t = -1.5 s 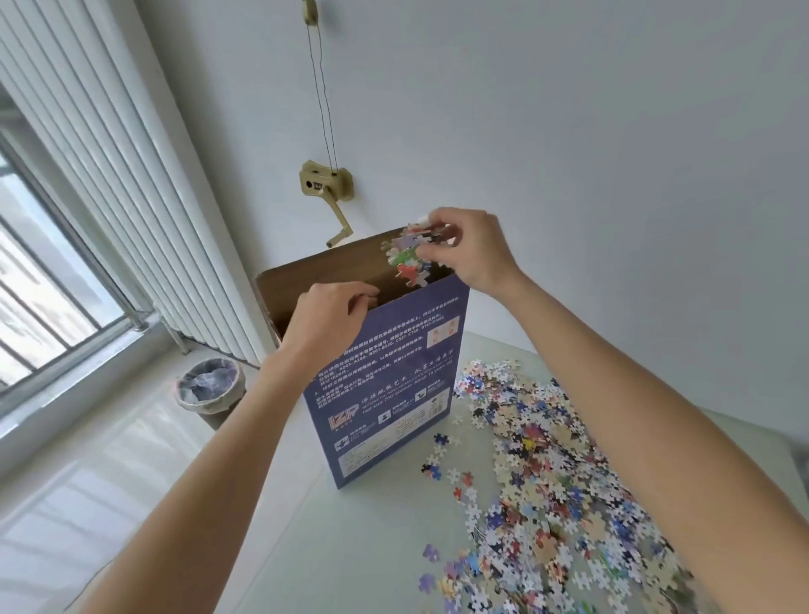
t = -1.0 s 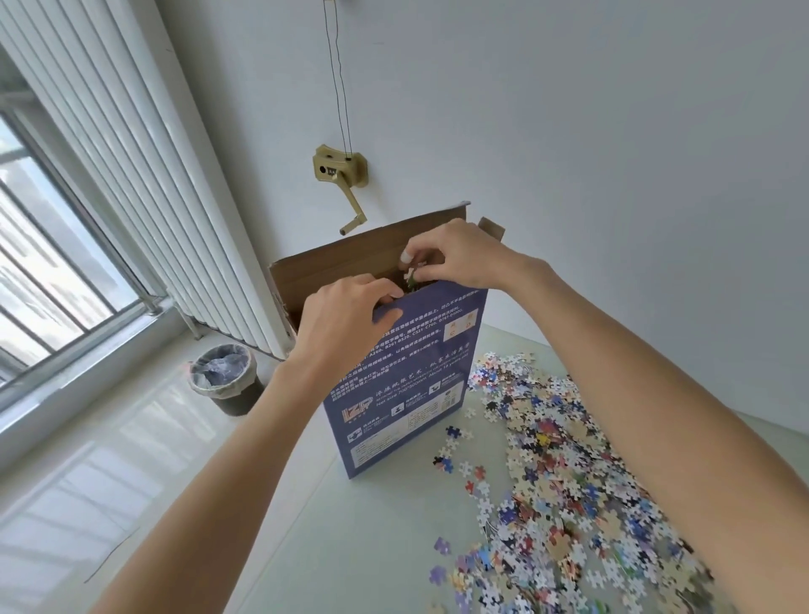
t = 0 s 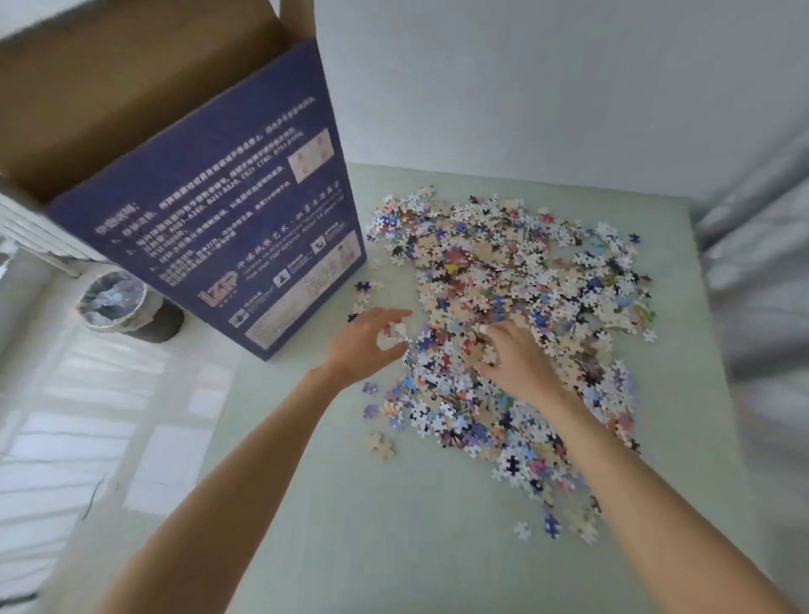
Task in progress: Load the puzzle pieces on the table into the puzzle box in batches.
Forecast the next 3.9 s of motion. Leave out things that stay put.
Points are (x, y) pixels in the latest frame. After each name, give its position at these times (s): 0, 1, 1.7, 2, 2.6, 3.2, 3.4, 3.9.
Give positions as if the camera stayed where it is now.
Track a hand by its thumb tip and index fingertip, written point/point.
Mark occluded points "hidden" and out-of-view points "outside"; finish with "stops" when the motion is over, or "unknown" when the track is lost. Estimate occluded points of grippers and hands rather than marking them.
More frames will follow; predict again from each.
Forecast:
handful of puzzle pieces: (458, 351) (453, 380) (455, 380) (461, 379) (467, 339) (254, 12) (189, 19) hidden
handful of puzzle pieces: hidden (432, 378) (433, 383) (430, 381) (368, 306) (147, 104) hidden hidden
left hand: (408, 340)/(409, 308) (437, 390)/(435, 360) (447, 396)/(438, 365) (437, 390)/(438, 368) (380, 312)/(387, 286) (143, 110)/(148, 83) (146, 113)/(152, 90) (143, 122)/(159, 115)
right hand: (473, 355)/(482, 325) (446, 403)/(458, 358) (454, 386)/(456, 359) (455, 380)/(463, 356) (446, 352)/(455, 324) (239, 37)/(242, 10) (174, 40)/(174, 16) (185, 77)/(169, 73)

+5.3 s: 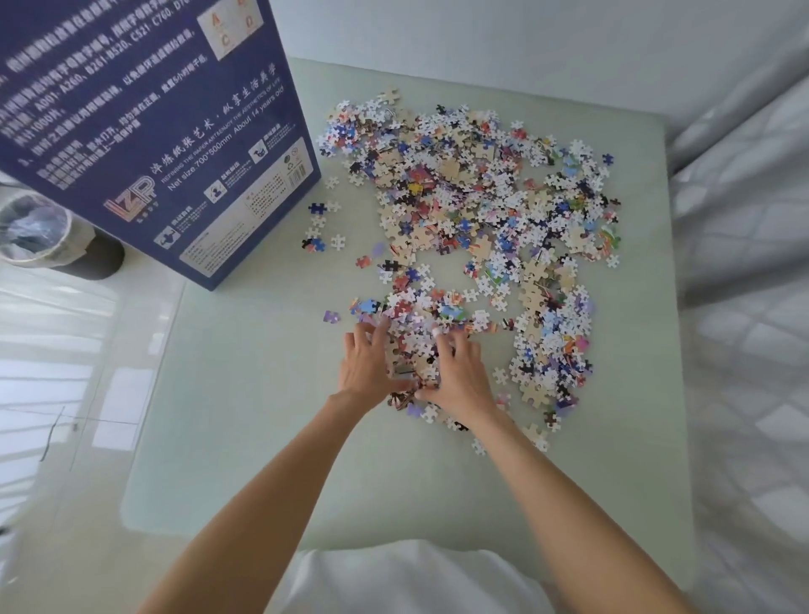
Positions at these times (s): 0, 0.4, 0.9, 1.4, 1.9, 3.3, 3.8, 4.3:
handful of puzzle pieces: (423, 358) (419, 362) (420, 360) (433, 345) (442, 354) outside hidden hidden
handful of puzzle pieces: (399, 361) (402, 364) (400, 364) (393, 359) (367, 353) hidden hidden hidden
left hand: (415, 381)/(386, 314) (410, 383)/(399, 332) (410, 380)/(398, 347) (390, 373)/(389, 355) (372, 358)/(369, 343) outside outside (249, 190)/(266, 180)
right hand: (414, 387)/(436, 326) (414, 380)/(432, 330) (413, 372)/(422, 340) (427, 352)/(431, 341) (432, 367)/(437, 343) outside outside (333, 171)/(329, 161)

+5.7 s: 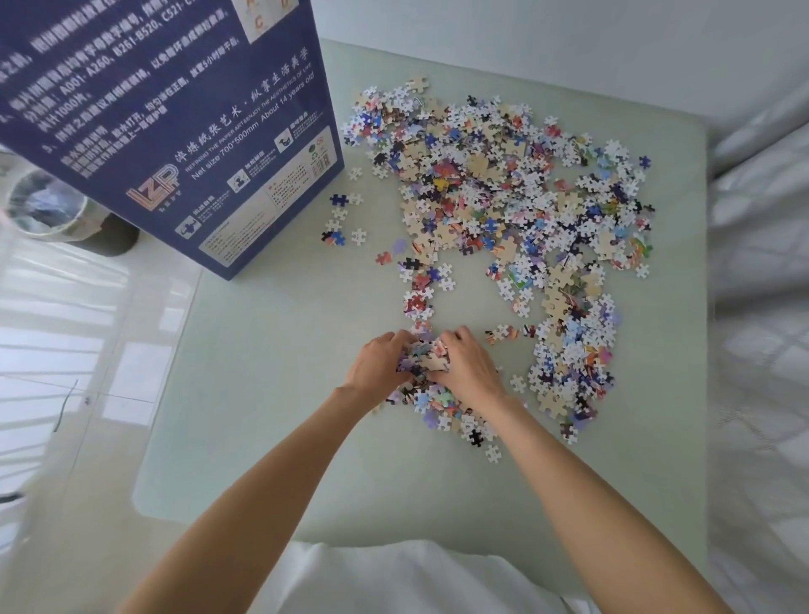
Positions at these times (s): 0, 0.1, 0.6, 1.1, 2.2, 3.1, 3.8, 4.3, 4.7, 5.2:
handful of puzzle pieces: (434, 357) (434, 359) (441, 344) (456, 332) outside hidden hidden hidden hidden hidden
handful of puzzle pieces: (411, 358) (410, 359) (409, 351) (387, 331) outside hidden hidden hidden hidden hidden
handful of puzzle pieces: hidden hidden hidden hidden hidden hidden (411, 383) (429, 394) (431, 388) (423, 395)
left hand: (412, 373)/(412, 336) (413, 370)/(412, 336) (416, 362)/(409, 341) (389, 332)/(387, 322) outside outside (401, 356)/(391, 297) (442, 417)/(416, 358) (434, 405)/(426, 355) (432, 420)/(419, 361)
right hand: (426, 371)/(439, 343) (424, 374)/(437, 341) (424, 357)/(432, 331) (445, 345)/(451, 316) outside outside (489, 364)/(501, 321) (436, 417)/(473, 364) (440, 410)/(456, 335) (433, 408)/(451, 368)

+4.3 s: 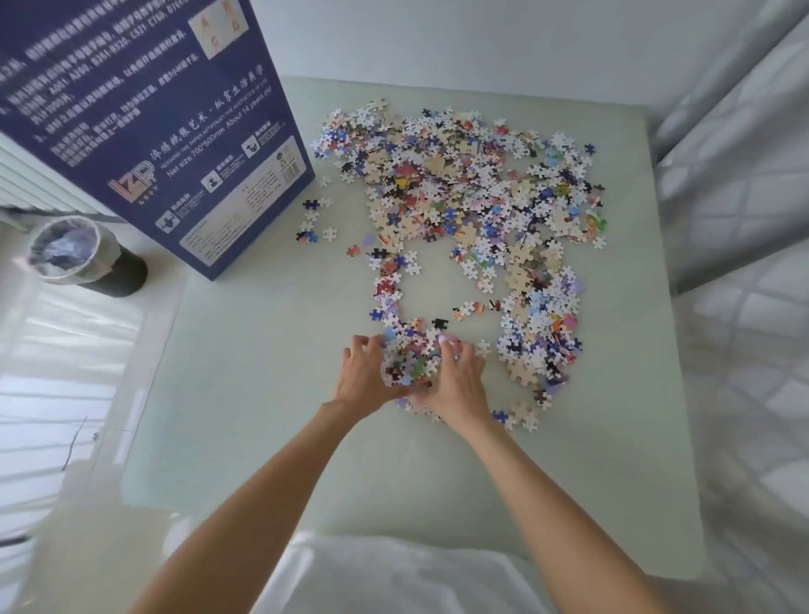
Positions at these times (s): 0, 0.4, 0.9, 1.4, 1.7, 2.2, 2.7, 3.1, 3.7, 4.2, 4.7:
handful of puzzle pieces: (425, 363) (422, 356) (412, 366) (424, 361) (431, 358) (423, 322) outside outside outside hidden hidden
handful of puzzle pieces: (397, 365) (399, 360) (393, 368) (394, 361) (387, 357) (348, 327) outside hidden hidden hidden hidden
left hand: (413, 389)/(387, 337) (406, 379)/(396, 333) (406, 394)/(390, 341) (404, 369)/(397, 342) (401, 361)/(396, 349) (366, 337)/(351, 341) outside outside outside outside (325, 268)/(330, 245)
right hand: (408, 390)/(441, 338) (412, 384)/(422, 313) (406, 383)/(421, 345) (412, 373)/(424, 344) (420, 364)/(432, 347) (414, 334)/(429, 326) (199, 19)/outside outside outside outside (417, 297)/(421, 270)

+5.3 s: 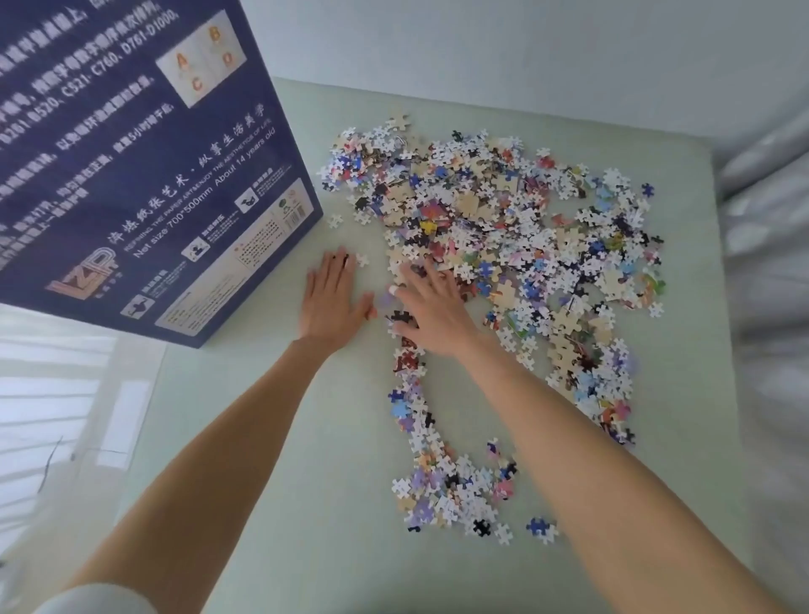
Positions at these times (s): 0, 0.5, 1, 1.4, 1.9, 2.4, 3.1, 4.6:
handful of puzzle pieces: (423, 304) (487, 412) (503, 475) (552, 426) (498, 422) (485, 429) (479, 429) (486, 364)
handful of puzzle pieces: hidden (453, 415) (434, 498) (445, 454) (461, 435) (456, 437) (442, 439) (172, 340)
left hand: (368, 288)/(347, 251) (468, 429)/(468, 385) (431, 537)/(429, 475) (454, 472)/(433, 417) (480, 481)/(443, 390) (469, 463)/(446, 400) (420, 451)/(437, 415) (172, 276)/(184, 242)
right hand: (394, 318)/(393, 286) (496, 445)/(489, 418) (518, 513)/(529, 467) (545, 445)/(565, 405) (494, 437)/(505, 405) (478, 466)/(489, 380) (476, 449)/(485, 411) (444, 388)/(458, 351)

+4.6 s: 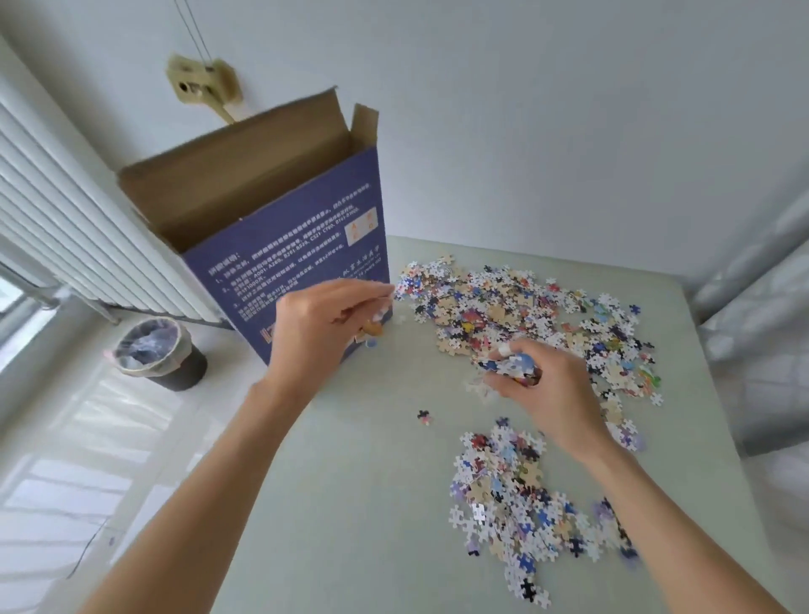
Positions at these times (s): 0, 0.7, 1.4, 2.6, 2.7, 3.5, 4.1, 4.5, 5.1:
handful of puzzle pieces: (508, 367) (303, 116) (271, 164) hidden hidden hidden hidden hidden hidden
left hand: (380, 299)/(385, 287) (262, 176)/(273, 177) (248, 188)/(256, 193) (256, 210)/(262, 202) (255, 209)/(261, 202) (453, 436)/(457, 423) (503, 514)/(475, 440) (500, 498)/(468, 434) (490, 487)/(480, 455)
right hand: (485, 380)/(492, 361) (281, 122)/(294, 103) (265, 194)/(255, 177) (250, 161)/(262, 187) (257, 171)/(256, 180) (556, 490)/(557, 469) (507, 516)/(516, 476) (507, 496)/(499, 417) (494, 507)/(494, 451)

